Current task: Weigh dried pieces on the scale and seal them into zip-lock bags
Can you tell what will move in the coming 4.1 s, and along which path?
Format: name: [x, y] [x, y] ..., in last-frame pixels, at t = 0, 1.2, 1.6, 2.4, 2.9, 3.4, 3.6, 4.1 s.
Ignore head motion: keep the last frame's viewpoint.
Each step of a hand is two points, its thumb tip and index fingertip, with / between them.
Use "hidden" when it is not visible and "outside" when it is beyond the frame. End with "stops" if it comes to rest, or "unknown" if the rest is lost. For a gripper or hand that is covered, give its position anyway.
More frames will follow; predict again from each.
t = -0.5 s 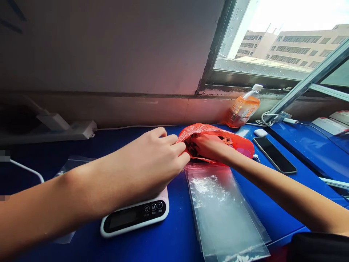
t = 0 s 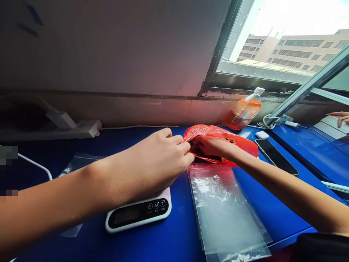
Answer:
red plastic bag of dried pieces: [220, 145] [213, 144] [212, 144] [215, 145] [222, 148] stops
small dark dried peel piece: hidden hidden hidden hidden [212, 147] [151, 193] [155, 177] [150, 163]
left hand: [179, 165]/[178, 170] [210, 153]/[212, 154] [198, 151]/[197, 156] [205, 142]/[205, 142] [203, 146]/[205, 144] [141, 195]/[146, 188] [108, 183]/[114, 176] [95, 197]/[104, 199]
right hand: [199, 143]/[202, 149] [226, 155]/[220, 155] [226, 157]/[217, 150] [218, 157]/[214, 146] [209, 150]/[207, 150] [162, 186]/[159, 193] [163, 175]/[161, 178] [159, 156]/[157, 155]

